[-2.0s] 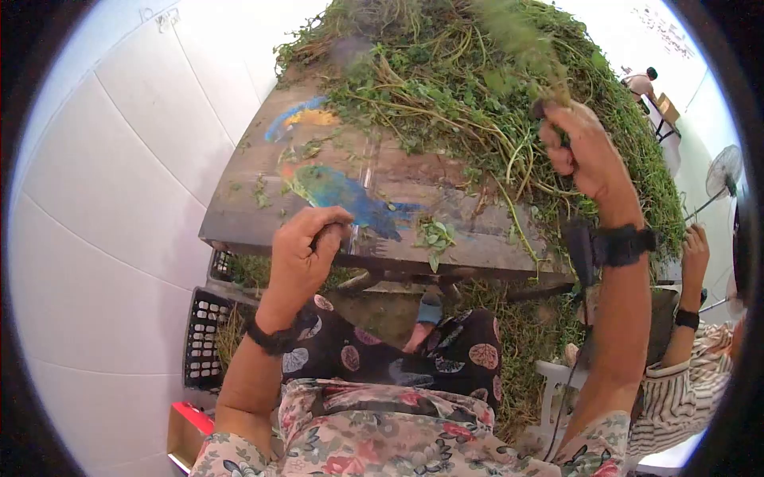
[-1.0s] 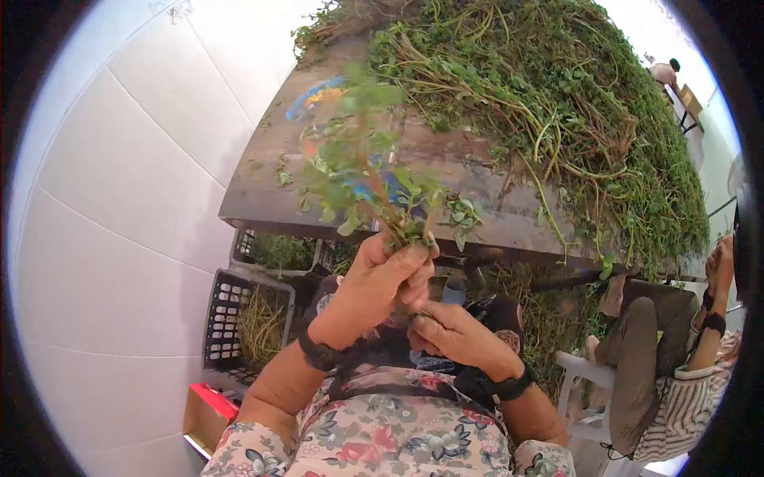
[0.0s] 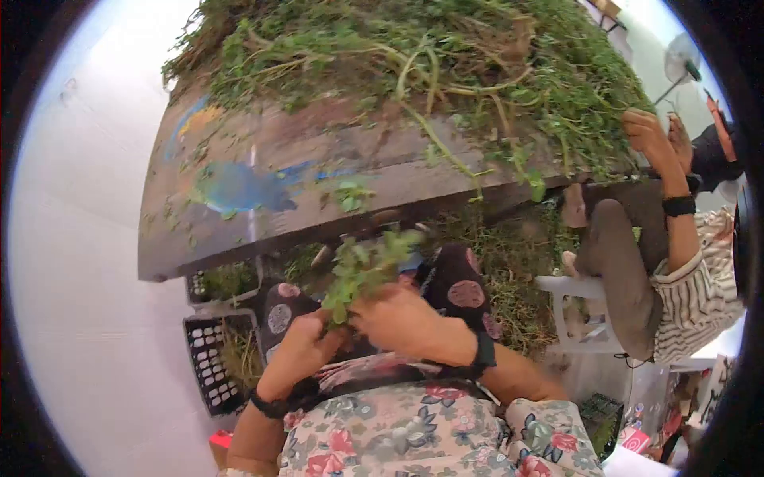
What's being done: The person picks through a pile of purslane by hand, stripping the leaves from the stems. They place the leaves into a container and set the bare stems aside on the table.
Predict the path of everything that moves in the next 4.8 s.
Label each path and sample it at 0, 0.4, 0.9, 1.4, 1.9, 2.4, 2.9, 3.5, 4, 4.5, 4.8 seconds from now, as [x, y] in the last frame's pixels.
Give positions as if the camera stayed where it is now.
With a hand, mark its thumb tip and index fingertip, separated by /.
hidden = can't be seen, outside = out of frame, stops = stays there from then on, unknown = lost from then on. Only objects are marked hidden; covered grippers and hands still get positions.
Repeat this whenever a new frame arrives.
purslane sprig: [361, 277] [349, 267] [340, 265] [343, 268] [345, 276] [337, 272] [341, 278] [331, 278] [354, 273] [366, 268] [356, 272]
left hand: [343, 333]/[350, 320] [337, 311]/[343, 308] [327, 301]/[336, 297] [331, 309]/[335, 298] [327, 317]/[330, 303] [330, 313]/[335, 307] [333, 325]/[338, 311] [333, 316]/[338, 297] [342, 314]/[349, 305] [336, 305]/[343, 295] [335, 308]/[340, 289]
right hand: [359, 324]/[355, 308] [364, 294]/[356, 281] [417, 263]/[406, 262] [375, 304]/[371, 290] [394, 278]/[386, 274] [365, 320]/[365, 307] [387, 293]/[387, 289] [390, 271]/[382, 264] [354, 301]/[352, 290] [356, 304]/[352, 293] [353, 306]/[347, 287]

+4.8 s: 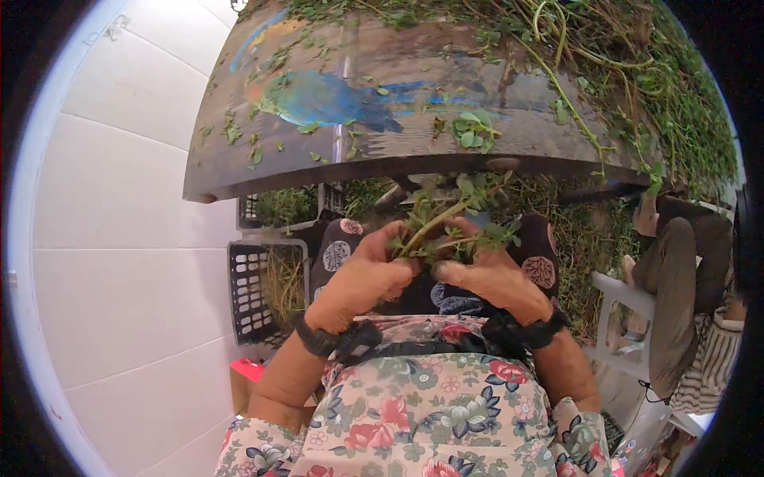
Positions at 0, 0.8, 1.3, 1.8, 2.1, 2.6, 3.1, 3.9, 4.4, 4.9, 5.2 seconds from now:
purslane sprig: [449, 222] [448, 214] [470, 222] [455, 217] [459, 229] [453, 231] [452, 230] [460, 228] [460, 240] [454, 247] [454, 251]
left hand: [417, 259]/[425, 237] [427, 256]/[434, 236] [428, 258]/[437, 260] [429, 252]/[431, 235] [432, 258]/[431, 248] [434, 258]/[433, 245] [430, 260]/[430, 245] [431, 265]/[433, 251] [437, 273]/[437, 259] [418, 279]/[420, 262] [418, 285]/[428, 263]
right hand: [438, 261]/[434, 237] [442, 247]/[444, 223] [459, 261]/[452, 258] [478, 245]/[476, 225] [495, 210]/[495, 202] [472, 224]/[473, 209] [472, 228]/[474, 218] [491, 218]/[482, 209] [468, 257]/[464, 249] [554, 214]/[550, 207] [501, 239]/[491, 228]

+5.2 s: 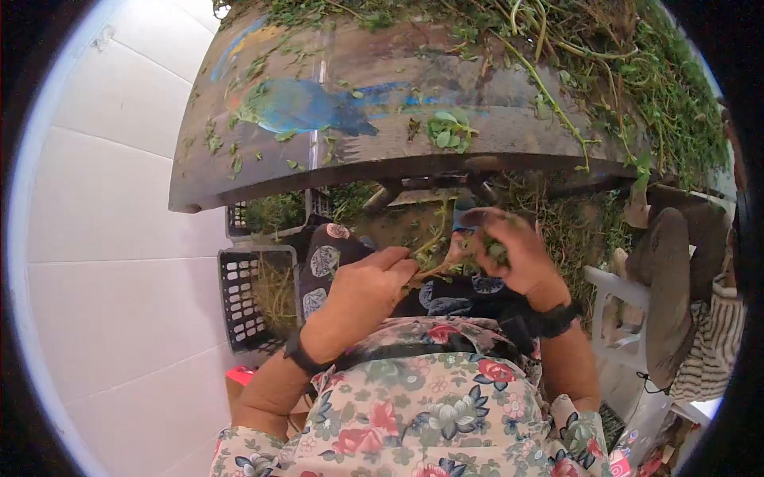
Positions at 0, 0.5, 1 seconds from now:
right hand: [485, 238]/[475, 227] [481, 218]/[470, 221] [479, 227]/[477, 221]

